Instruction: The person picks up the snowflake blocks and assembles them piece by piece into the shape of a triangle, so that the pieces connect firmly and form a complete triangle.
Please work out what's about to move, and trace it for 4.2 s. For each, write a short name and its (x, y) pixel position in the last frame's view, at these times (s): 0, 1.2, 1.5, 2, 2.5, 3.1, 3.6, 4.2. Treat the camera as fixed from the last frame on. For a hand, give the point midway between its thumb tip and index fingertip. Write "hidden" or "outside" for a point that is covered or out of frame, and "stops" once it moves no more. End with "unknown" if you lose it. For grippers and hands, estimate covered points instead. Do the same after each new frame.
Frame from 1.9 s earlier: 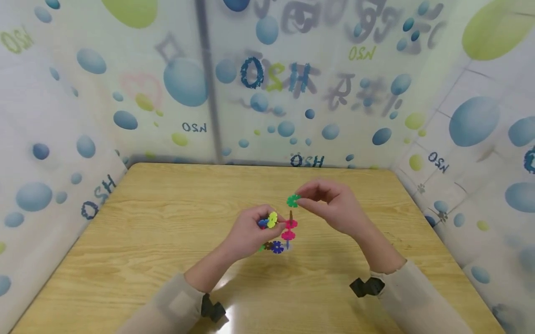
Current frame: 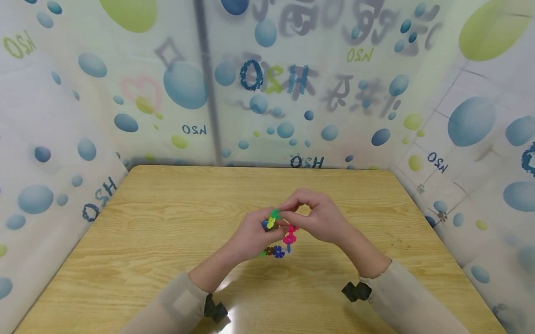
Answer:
green snowflake block: (275, 214) (264, 204) (267, 203) (275, 206) (275, 207) (275, 206) (277, 208) (280, 210)
left hand: (284, 226) (277, 220) (280, 218) (270, 209) (274, 204) (275, 203) (277, 203) (281, 202)
right hand: (277, 214) (289, 210) (286, 218) (283, 221) stops

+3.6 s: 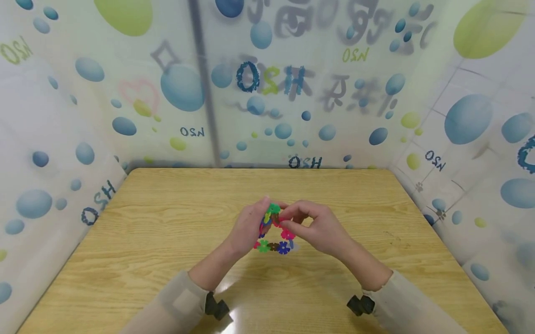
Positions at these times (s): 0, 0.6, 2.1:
green snowflake block: (274, 209) (277, 210) (286, 186)
multicolored snowflake block triangle frame: (275, 233) (276, 233) (283, 222)
left hand: (274, 204) (278, 202) (261, 222)
right hand: (277, 223) (277, 223) (296, 209)

